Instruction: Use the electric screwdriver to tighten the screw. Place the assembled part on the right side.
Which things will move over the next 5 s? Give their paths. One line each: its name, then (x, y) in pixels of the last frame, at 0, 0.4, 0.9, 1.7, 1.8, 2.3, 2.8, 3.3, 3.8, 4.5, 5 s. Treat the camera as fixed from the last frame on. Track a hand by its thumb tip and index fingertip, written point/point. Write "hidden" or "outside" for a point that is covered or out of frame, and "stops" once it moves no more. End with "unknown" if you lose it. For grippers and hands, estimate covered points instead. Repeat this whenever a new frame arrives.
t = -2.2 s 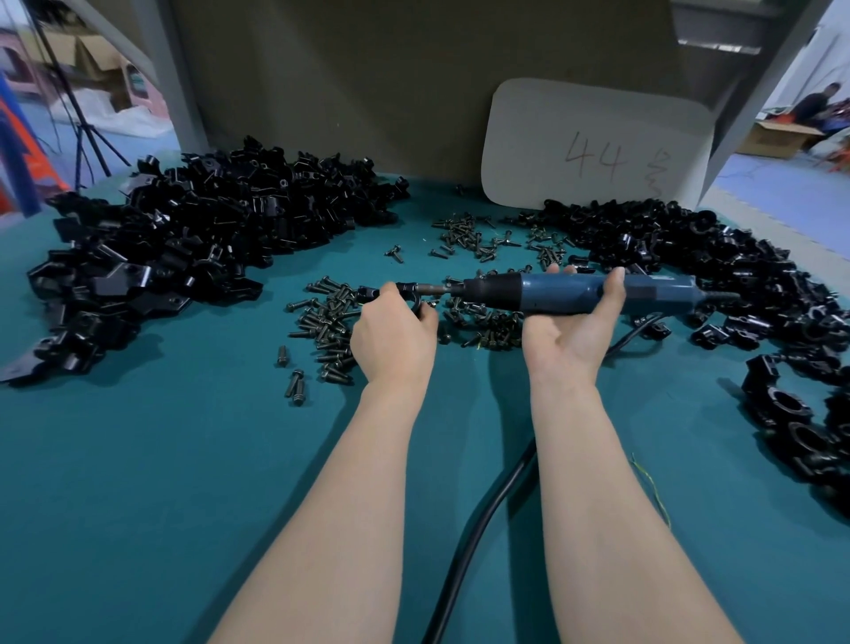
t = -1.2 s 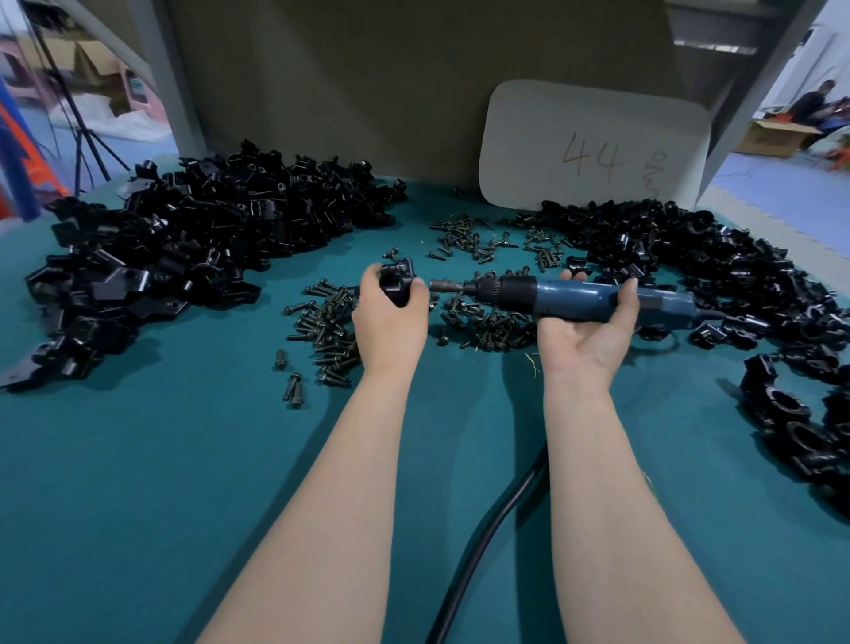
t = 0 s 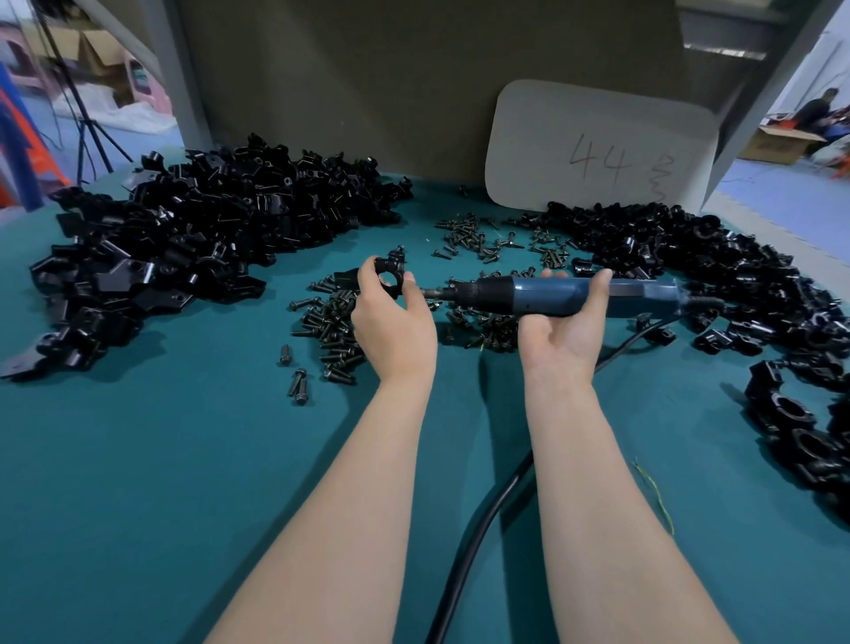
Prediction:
blue electric screwdriver: (563, 296) (559, 294) (556, 296) (555, 295) (554, 295) (555, 293) (574, 297) (533, 299) (521, 338) stops
black ring clamp assembly: (382, 276) (379, 276) (382, 276) (382, 278) (381, 278) (382, 278) (403, 268) (457, 267) (641, 314) (740, 415) (740, 415)
left hand: (400, 268)/(370, 255) (398, 269)/(367, 258) (399, 270)/(369, 259) (402, 271)/(370, 262) (402, 271)/(368, 262) (400, 273)/(370, 265) (423, 270)/(403, 245) (470, 265)/(460, 240) (650, 315)/(639, 284) (659, 329)/(681, 319) (265, 231)/(269, 220)
right hand: (598, 265)/(572, 266) (594, 265)/(563, 262) (593, 267)/(560, 266) (589, 267)/(563, 266) (590, 266)/(562, 264) (592, 259)/(562, 261) (619, 244)/(594, 260) (516, 283)/(583, 267) (677, 317)/(654, 313) (711, 313)/(694, 300) (325, 255)/(312, 239)

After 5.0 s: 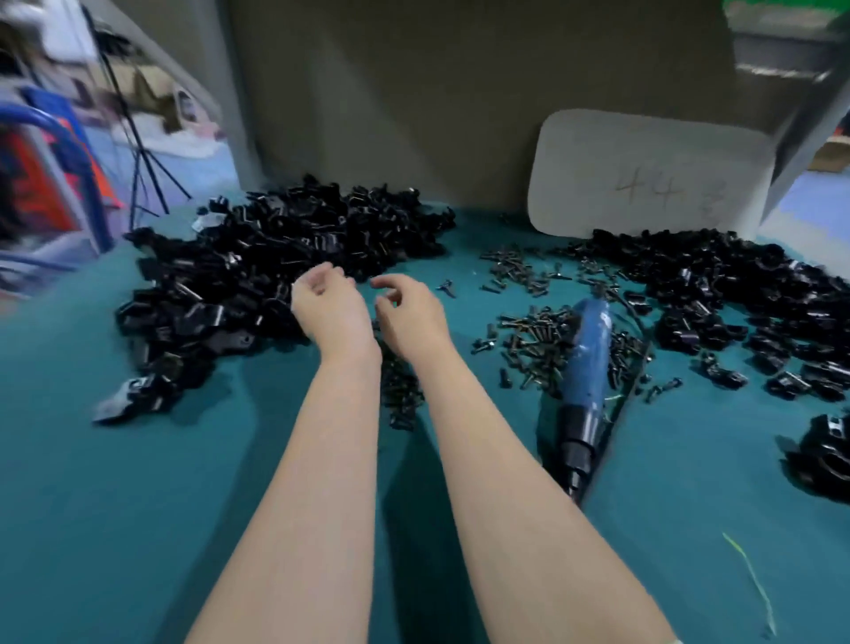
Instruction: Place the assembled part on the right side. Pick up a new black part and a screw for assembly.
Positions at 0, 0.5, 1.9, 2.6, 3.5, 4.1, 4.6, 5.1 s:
black clamp bracket with mount: hidden hidden (577, 278) (604, 286) (502, 322) (479, 312) (472, 295) (483, 316)
black half-ring clamp cap: hidden hidden hidden (682, 327) (516, 311) (548, 285) (518, 298) (543, 280)
left hand: (327, 276)/(331, 265) (221, 256)/(216, 235) (592, 282)/(601, 288) (601, 269)/(606, 278) (488, 300)/(498, 308) (478, 294)/(492, 297) (491, 291)/(470, 298) (484, 319)/(492, 307)
right hand: (382, 297)/(368, 280) (245, 283)/(253, 231) (620, 259)/(588, 287) (703, 318)/(691, 312) (527, 292)/(519, 287) (548, 292)/(541, 287) (517, 299)/(515, 290) (539, 286)/(537, 278)

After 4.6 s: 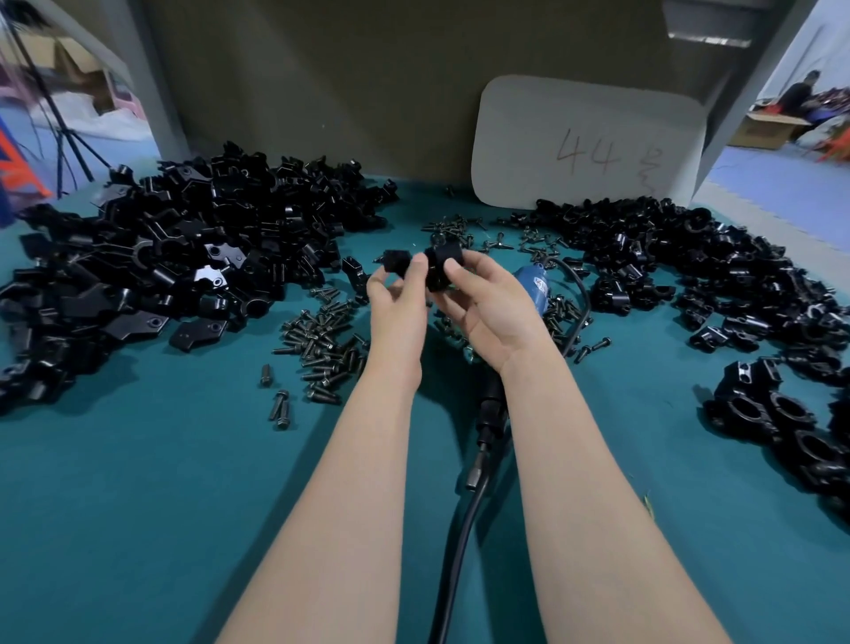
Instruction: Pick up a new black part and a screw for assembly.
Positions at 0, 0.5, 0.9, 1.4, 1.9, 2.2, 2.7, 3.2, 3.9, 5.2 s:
black clamp bracket with mount: (402, 263) (414, 285) (408, 276) (422, 279) (425, 279) (427, 280) (388, 271) (389, 281) (412, 282) (407, 286)
black half-ring clamp cap: (445, 263) (469, 243) (450, 266) (452, 274) (440, 272) (440, 273) (408, 280) (399, 275) (426, 276) (421, 285)
small metal screw: hidden hidden hidden hidden hidden hidden (440, 289) (443, 277) (436, 268) (424, 271)
left hand: (419, 258)/(403, 268) (416, 288)/(423, 275) (432, 281)/(414, 256) (456, 285)/(432, 259) (451, 283)/(437, 258) (452, 283)/(439, 261) (401, 263)/(407, 269) (409, 268)/(412, 280) (437, 272)/(399, 260) (428, 275)/(397, 273)
right hand: (444, 264)/(441, 254) (466, 250)/(462, 241) (461, 260)/(468, 256) (451, 273)/(443, 256) (447, 267)/(447, 250) (450, 266)/(450, 250) (448, 332)/(447, 318) (453, 281)/(445, 277) (439, 262)/(438, 256) (421, 264)/(430, 276)

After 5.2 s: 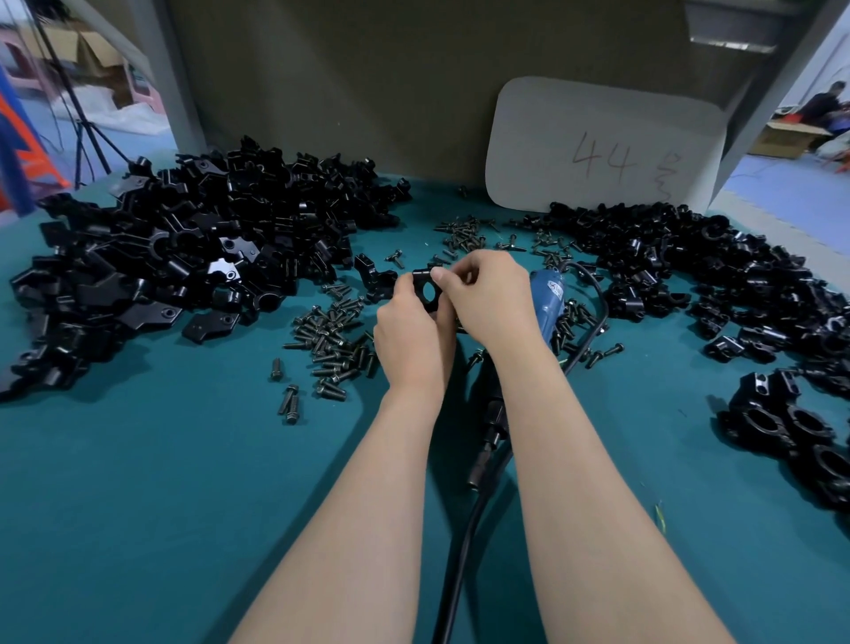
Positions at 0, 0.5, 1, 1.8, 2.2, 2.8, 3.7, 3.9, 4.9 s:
blue electric screwdriver: (538, 325) (538, 325) (538, 325) (538, 325) (538, 325) (538, 325) (538, 325) (538, 325) (526, 346)
black clamp bracket with mount: (420, 285) (416, 283) (423, 287) (403, 276) (405, 276) (404, 280) (400, 279) (399, 284) (415, 286)
black half-ring clamp cap: (433, 284) (432, 278) (436, 284) (418, 284) (424, 285) (416, 274) (412, 272) (411, 278) (425, 292)
small metal screw: hidden hidden hidden hidden (443, 261) (439, 285) (435, 296) (435, 297) (455, 292)
left hand: (441, 275)/(409, 271) (440, 274)/(421, 274) (440, 281)/(413, 271) (411, 265)/(428, 275) (422, 270)/(420, 272) (432, 271)/(425, 266) (423, 270)/(421, 275) (427, 273)/(423, 272) (416, 267)/(432, 281)
right hand: (435, 263)/(443, 276) (440, 256)/(443, 263) (439, 260)/(443, 272) (456, 309)/(456, 297) (456, 263)/(450, 253) (441, 281)/(439, 281) (435, 279)/(443, 315) (440, 289)/(440, 285) (491, 340)/(549, 293)

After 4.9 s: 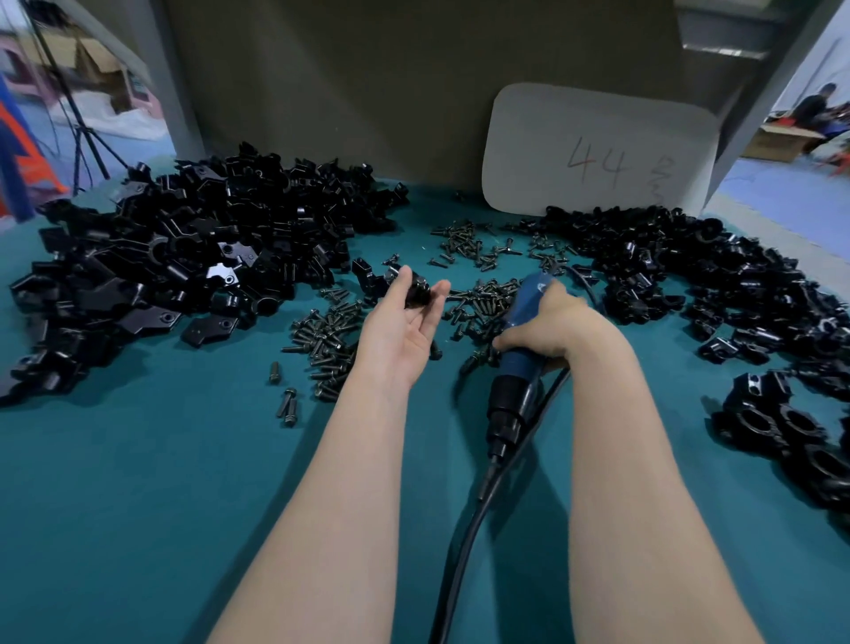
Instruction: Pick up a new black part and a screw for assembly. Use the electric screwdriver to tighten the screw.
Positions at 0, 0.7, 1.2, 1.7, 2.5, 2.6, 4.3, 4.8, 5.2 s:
blue electric screwdriver: (522, 348) (546, 298) (532, 310) (553, 299) (569, 265) (580, 262) (592, 267) stops
black clamp bracket with mount: (412, 289) (384, 287) (393, 287) (399, 290) (400, 292) (399, 291) (404, 293) stops
black half-ring clamp cap: (422, 295) (395, 283) (404, 283) (409, 285) (412, 292) (411, 291) (419, 295) stops
small metal screw: (452, 295) (426, 300) (433, 305) hidden hidden hidden hidden hidden hidden
left hand: (413, 271)/(429, 284) (405, 275)/(405, 282) (413, 277)/(411, 283) (421, 275)/(413, 282) (421, 286)/(397, 280) (420, 283)/(404, 283) (422, 295)/(399, 298) stops
right hand: (488, 342)/(545, 296) (548, 262)/(554, 275) (514, 278)/(529, 281) (552, 250)/(557, 268) (600, 214)/(589, 234) (623, 212)/(603, 231) (620, 231)/(614, 248) (619, 229)/(616, 251) (617, 231)/(615, 255)

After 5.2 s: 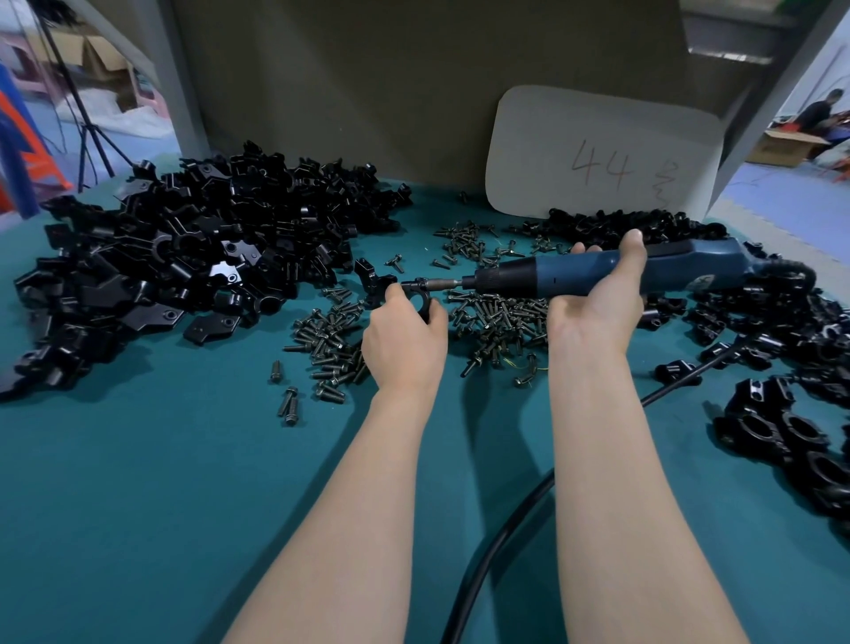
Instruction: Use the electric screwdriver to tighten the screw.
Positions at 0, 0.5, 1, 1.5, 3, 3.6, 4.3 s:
blue electric screwdriver: (591, 272) (585, 271) (585, 256) (596, 251) (590, 242) (590, 252) (589, 251)
black clamp bracket with mount: (409, 293) (408, 293) (410, 305) (421, 308) (393, 281) (396, 280) (405, 277)
black half-ring clamp cap: (424, 296) (423, 296) (422, 307) (433, 311) (405, 277) (408, 277) (419, 284)
left hand: (427, 294)/(403, 298) (426, 294)/(403, 301) (429, 302)/(409, 314) (440, 305)/(418, 316) (409, 271)/(385, 272) (414, 273)/(390, 274) (392, 274)/(403, 273)
right hand: (621, 234)/(619, 259) (614, 232)/(612, 254) (604, 213)/(610, 222) (621, 209)/(614, 210) (617, 195)/(616, 199) (612, 213)/(614, 220) (612, 211)/(617, 221)

